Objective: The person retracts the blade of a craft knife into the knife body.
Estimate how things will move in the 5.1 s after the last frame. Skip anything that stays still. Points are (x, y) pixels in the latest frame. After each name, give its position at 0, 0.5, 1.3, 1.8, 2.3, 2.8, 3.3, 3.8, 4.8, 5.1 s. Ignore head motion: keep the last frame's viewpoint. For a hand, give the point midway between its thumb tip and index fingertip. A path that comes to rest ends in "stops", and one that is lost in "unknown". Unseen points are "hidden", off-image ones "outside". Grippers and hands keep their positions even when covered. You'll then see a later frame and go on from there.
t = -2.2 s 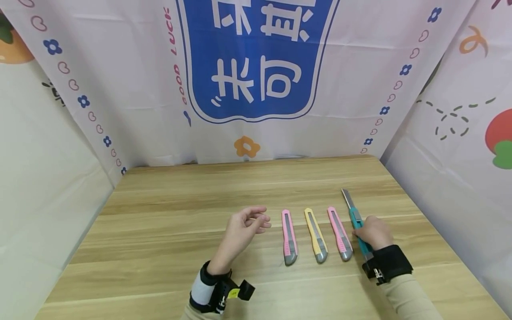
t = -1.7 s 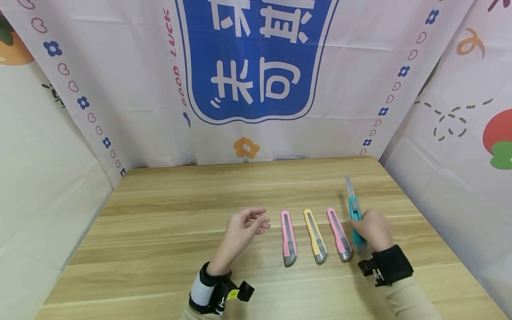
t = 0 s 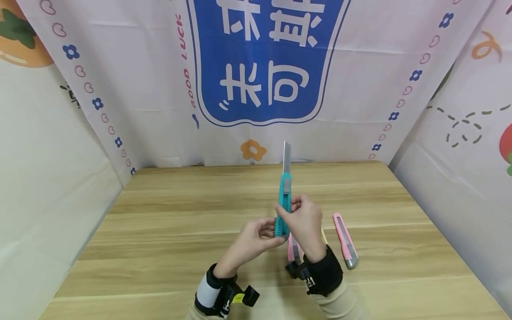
teal craft knife: (284, 204) (276, 204) (284, 217) (283, 217) (282, 215) (280, 214) stops
left hand: (277, 229) (272, 231) (279, 246) (279, 244) (279, 243) (277, 240) stops
right hand: (276, 205) (265, 202) (271, 194) (270, 193) (269, 196) stops

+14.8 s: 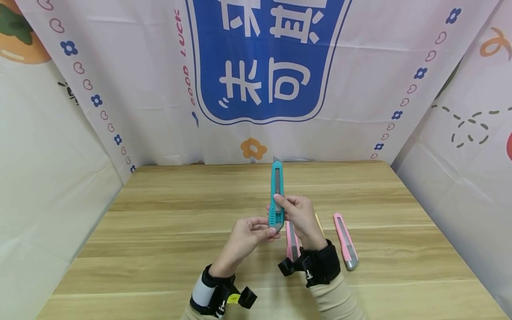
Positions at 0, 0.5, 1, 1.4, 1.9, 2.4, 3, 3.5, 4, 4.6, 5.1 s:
teal craft knife: (277, 196) (277, 196) (276, 195) (275, 195) (274, 195) (274, 195) (271, 193) (271, 192) (271, 192) (270, 191) (269, 188)
left hand: (270, 226) (269, 226) (268, 225) (268, 224) (267, 224) (267, 224) (263, 221) stops

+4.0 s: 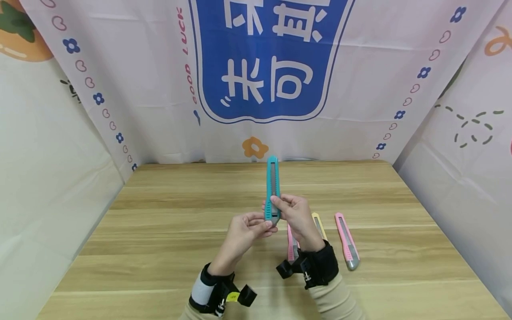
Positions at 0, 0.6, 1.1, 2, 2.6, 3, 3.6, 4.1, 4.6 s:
teal craft knife: (273, 191) (272, 190) (271, 187) (274, 189) (308, 193) (347, 207) (377, 234) (373, 238) (375, 239)
left hand: (265, 220) (265, 220) (265, 216) (266, 217) (267, 213) (267, 212) (265, 210) stops
right hand: (263, 197) (263, 198) (264, 193) (262, 200) (297, 204) (337, 215) (366, 247) (367, 251) (366, 252)

